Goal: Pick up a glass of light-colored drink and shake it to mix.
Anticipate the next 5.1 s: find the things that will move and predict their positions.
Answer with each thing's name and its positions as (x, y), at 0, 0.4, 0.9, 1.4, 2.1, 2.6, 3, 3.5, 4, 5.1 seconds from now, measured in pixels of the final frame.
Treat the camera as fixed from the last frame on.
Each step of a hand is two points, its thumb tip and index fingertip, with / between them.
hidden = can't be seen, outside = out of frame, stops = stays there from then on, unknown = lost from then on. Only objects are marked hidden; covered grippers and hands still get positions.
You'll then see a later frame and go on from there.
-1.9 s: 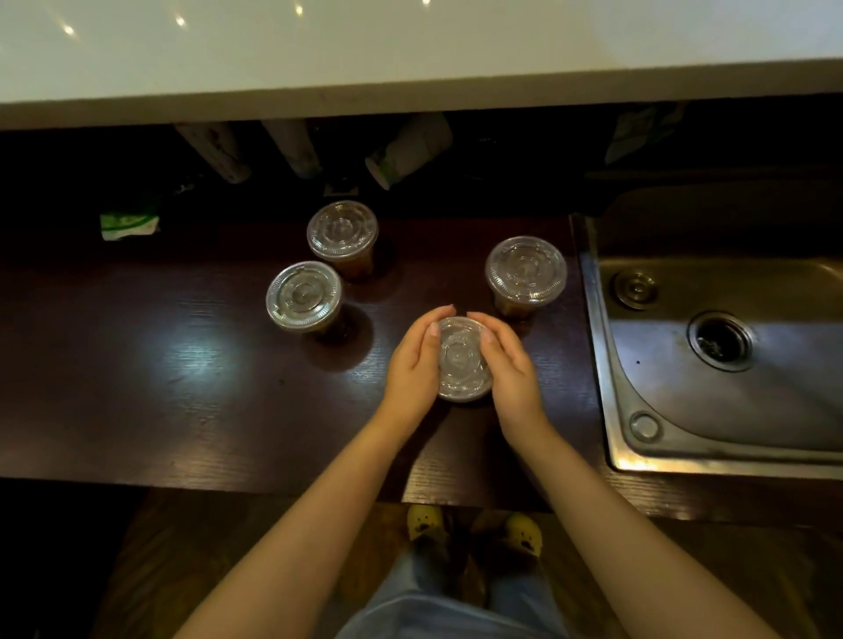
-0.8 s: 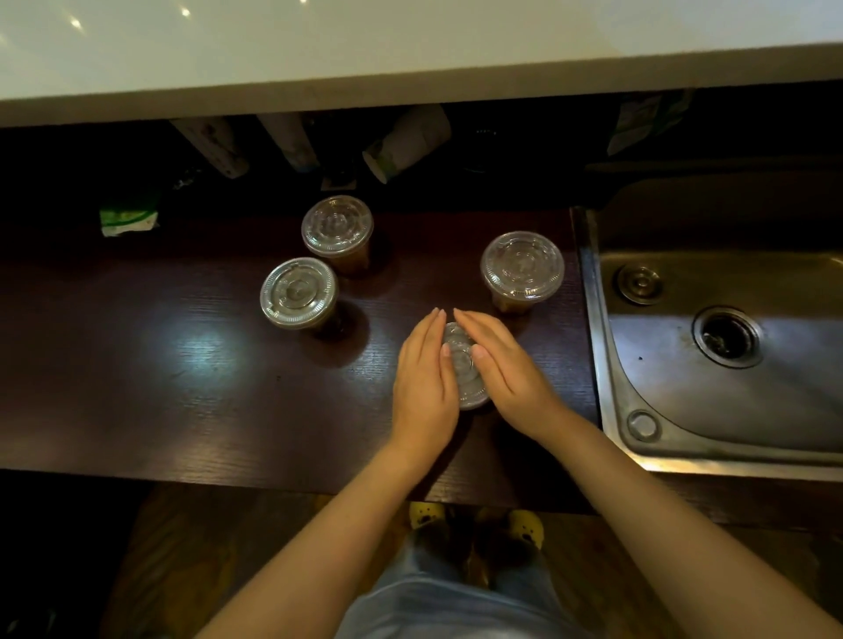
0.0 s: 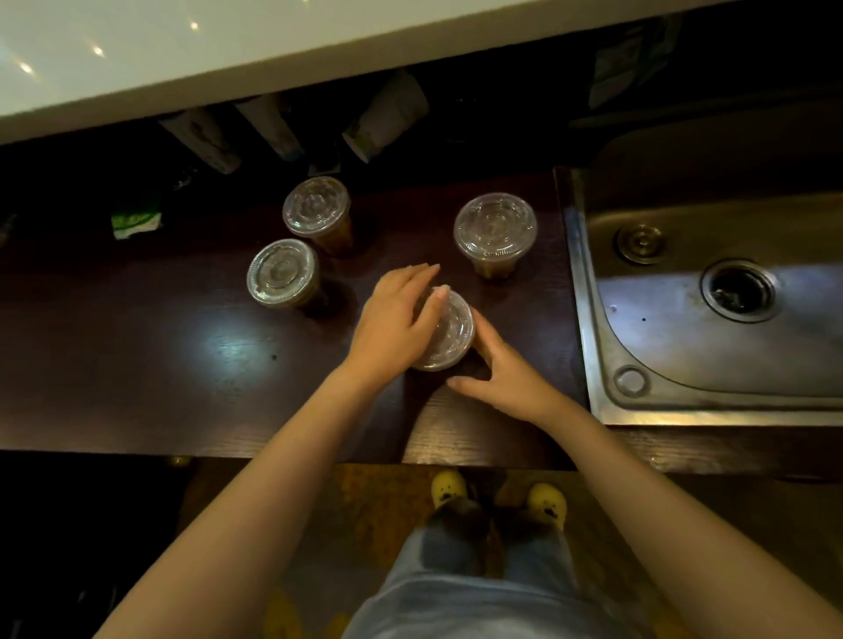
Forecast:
lidded clear plastic cup of light orange drink: (441, 332) (444, 324) (443, 324) (444, 328) (441, 320) (439, 317) (441, 326) (433, 309) (424, 97) outside
left hand: (443, 290)/(434, 265) (475, 305)/(444, 269) (440, 294)/(402, 265) (457, 301)/(441, 266) (457, 293)/(423, 267) (457, 296)/(430, 277) (447, 291)/(437, 279) (435, 254)/(437, 241) outside outside
right hand: (444, 387)/(454, 303) (438, 368)/(432, 314) (428, 367)/(433, 308) (425, 370)/(428, 312) (427, 363)/(436, 304) (427, 366)/(421, 310) (423, 370)/(423, 301) (417, 348)/(426, 277) (385, 161)/(411, 17) outside

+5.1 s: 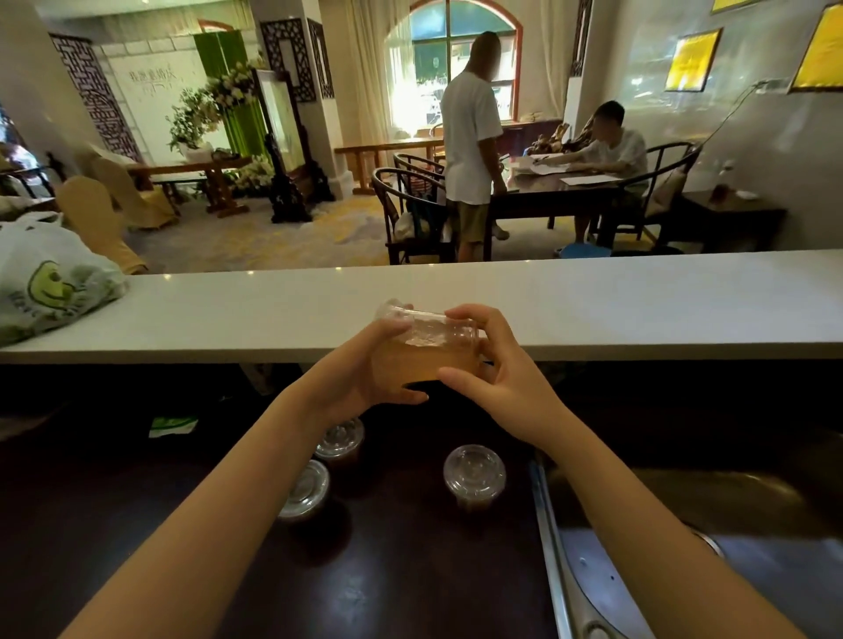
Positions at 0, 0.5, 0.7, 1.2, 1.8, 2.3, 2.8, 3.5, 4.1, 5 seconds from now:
lidded clear plastic cup of light orange drink: (427, 348) (431, 360) (433, 365) (440, 371) (428, 344) (425, 328) (431, 283) (448, 243) (431, 260) (405, 278)
left hand: (419, 323)/(433, 313) (439, 388)/(425, 287) (426, 357)/(413, 295) (440, 390)/(428, 311) (421, 354)/(414, 300) (427, 352)/(399, 283) (432, 303)/(416, 255) (452, 272)/(440, 233) (410, 255)/(441, 264) (399, 245)/(404, 260)
right hand: (436, 370)/(446, 312) (457, 335)/(441, 340) (435, 380)/(454, 328) (463, 342)/(442, 354) (438, 368)/(451, 306) (446, 342)/(427, 310) (429, 267)/(439, 244) (431, 232)/(440, 206) (423, 235)/(435, 222) (408, 306)/(408, 257)

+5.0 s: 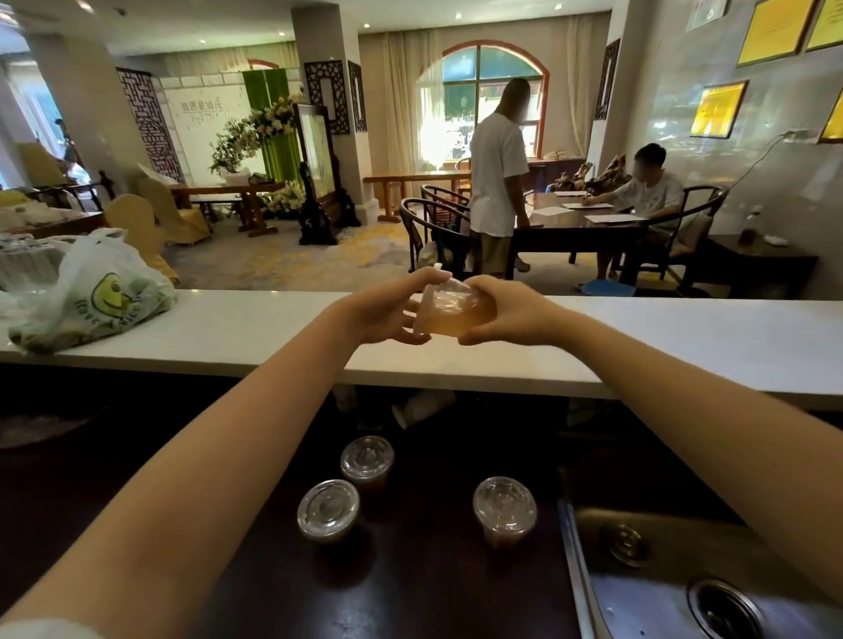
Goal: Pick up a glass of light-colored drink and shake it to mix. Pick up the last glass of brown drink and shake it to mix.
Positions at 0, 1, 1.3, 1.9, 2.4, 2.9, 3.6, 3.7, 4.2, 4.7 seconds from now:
lidded clear plastic cup of light orange drink: (452, 308) (439, 403) (434, 442) (434, 476) stops
lidded clear plastic cup of brown drink: (504, 510) (504, 510) (504, 510) (500, 533) (504, 576) (511, 579) (500, 581) stops
left hand: (449, 278)/(450, 291) (459, 402)/(457, 362) (447, 459)/(447, 411) (444, 498)/(442, 446) (462, 491)/(462, 464) (492, 547)/(500, 527) (465, 506)/(475, 499) (463, 524)/(471, 511) (475, 553)/(484, 535) (478, 539)/(485, 520)
right hand: (454, 336)/(454, 289) (456, 460)/(468, 412) (480, 538)/(487, 466) (479, 563)/(488, 490) (490, 553)/(508, 511) (518, 546)/(503, 528) (529, 606)/(545, 569) (548, 579)/(549, 547) (522, 542)/(498, 534) (533, 559)/(515, 537)

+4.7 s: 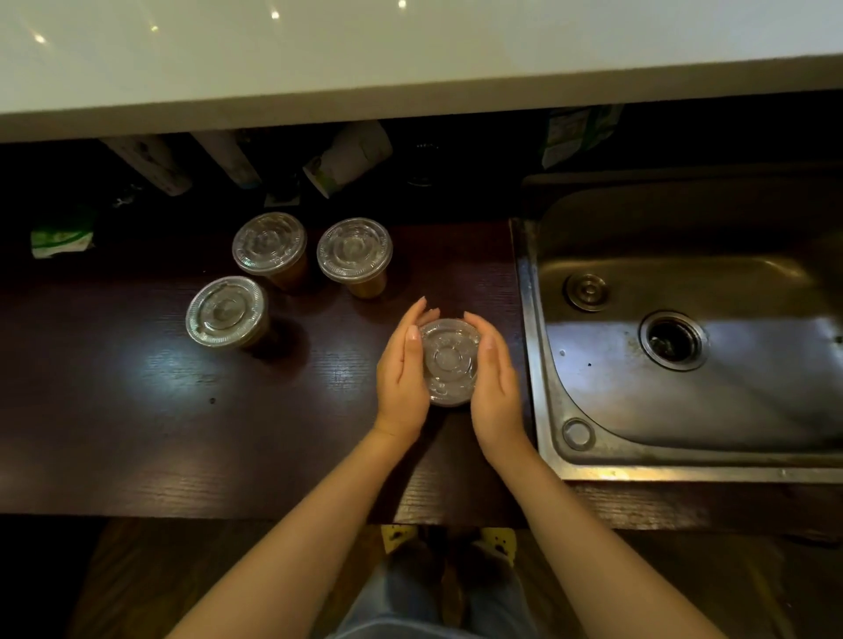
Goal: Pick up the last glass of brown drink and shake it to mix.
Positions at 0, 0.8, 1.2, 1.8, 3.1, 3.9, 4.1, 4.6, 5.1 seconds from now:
lidded clear plastic cup of brown drink: (450, 362) (458, 364) (458, 364) (455, 364) (457, 315) (410, 49) (387, 40) (394, 64) (401, 54)
left hand: (415, 325)/(426, 300) (478, 335)/(458, 316) (483, 333)/(459, 314) (466, 337)/(444, 308) (489, 295)/(459, 260) (402, 39)/outside (363, 84)/outside (425, 102)/outside (386, 76)/(379, 4)
right hand: (482, 337)/(463, 314) (441, 405)/(440, 334) (436, 405)/(432, 338) (437, 404)/(447, 347) (425, 366)/(445, 295) (391, 147)/outside outside/(420, 36) (433, 10)/(413, 42) (432, 116)/outside

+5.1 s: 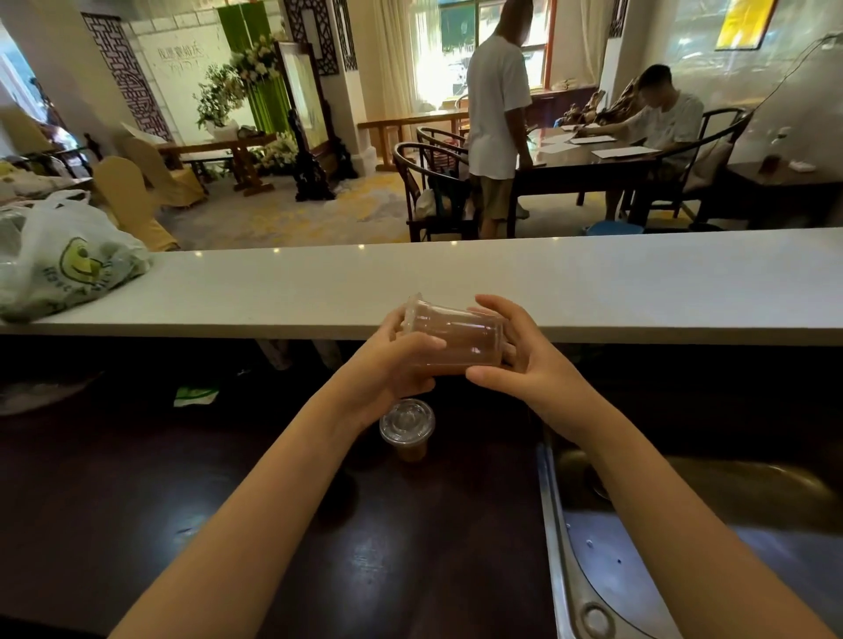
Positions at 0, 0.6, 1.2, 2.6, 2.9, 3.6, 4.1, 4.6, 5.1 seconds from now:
lidded clear plastic cup of brown drink: (453, 337) (462, 342) (447, 347) (402, 317) (399, 317) (431, 338) (441, 336) (421, 340) (363, 348)
left hand: (446, 348)/(444, 309) (445, 319)/(430, 281) (445, 369)/(437, 305) (386, 316)/(415, 295) (385, 327)/(410, 299) (415, 359)/(425, 319) (420, 352)/(425, 321) (407, 333)/(440, 329) (361, 348)/(377, 300)
right hand: (465, 364)/(471, 296) (463, 341)/(473, 306) (469, 319)/(453, 331) (417, 341)/(419, 279) (408, 335)/(431, 287) (416, 330)/(436, 292) (422, 318)/(450, 284) (416, 328)/(421, 275) (373, 376)/(385, 324)

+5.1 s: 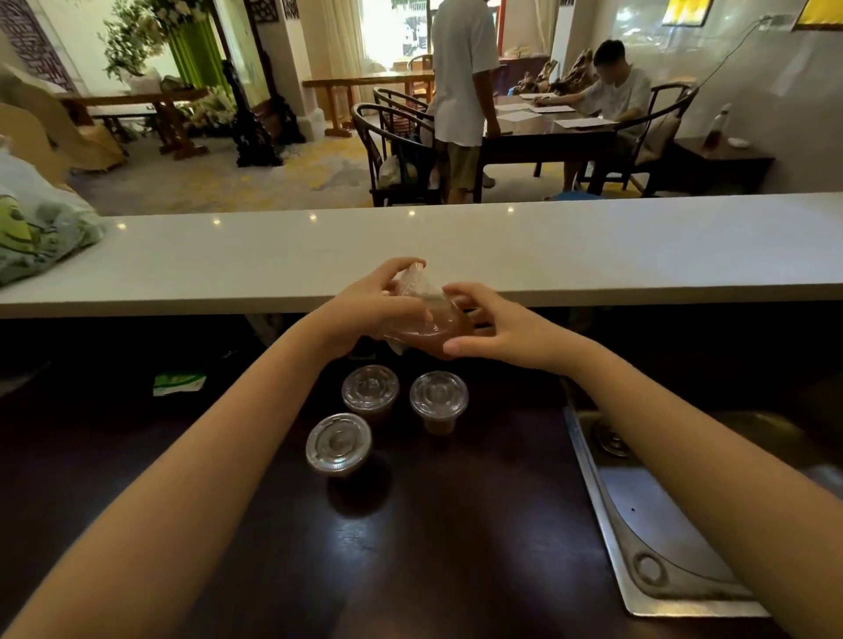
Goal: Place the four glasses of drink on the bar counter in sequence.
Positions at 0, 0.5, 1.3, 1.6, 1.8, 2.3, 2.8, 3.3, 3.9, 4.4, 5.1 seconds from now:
lidded clear plastic cup of light orange drink: (439, 402) (435, 399) (490, 279) (525, 201) (533, 211) (525, 228) stops
lidded clear plastic cup of brown drink: (427, 315) (368, 356) (404, 260) (447, 203) (461, 211) (468, 225) stops
left hand: (430, 315)/(431, 262) (371, 373)/(373, 310) (411, 260)/(425, 204) (463, 203)/(468, 160) (478, 212)/(477, 168) (484, 227)/(480, 183) (491, 233)/(482, 177) (457, 182)/(442, 173) (319, 287)/(299, 293) (342, 434)/(322, 426) (373, 460)/(339, 407)
right hand: (441, 346)/(439, 289) (429, 427)/(440, 361) (496, 273)/(485, 233) (524, 192)/(522, 159) (529, 204)/(536, 170) (519, 223)/(528, 184) (517, 223)/(526, 183) (488, 172)/(485, 165) (349, 288)/(354, 293) (384, 419)/(394, 412) (373, 417)/(358, 357)

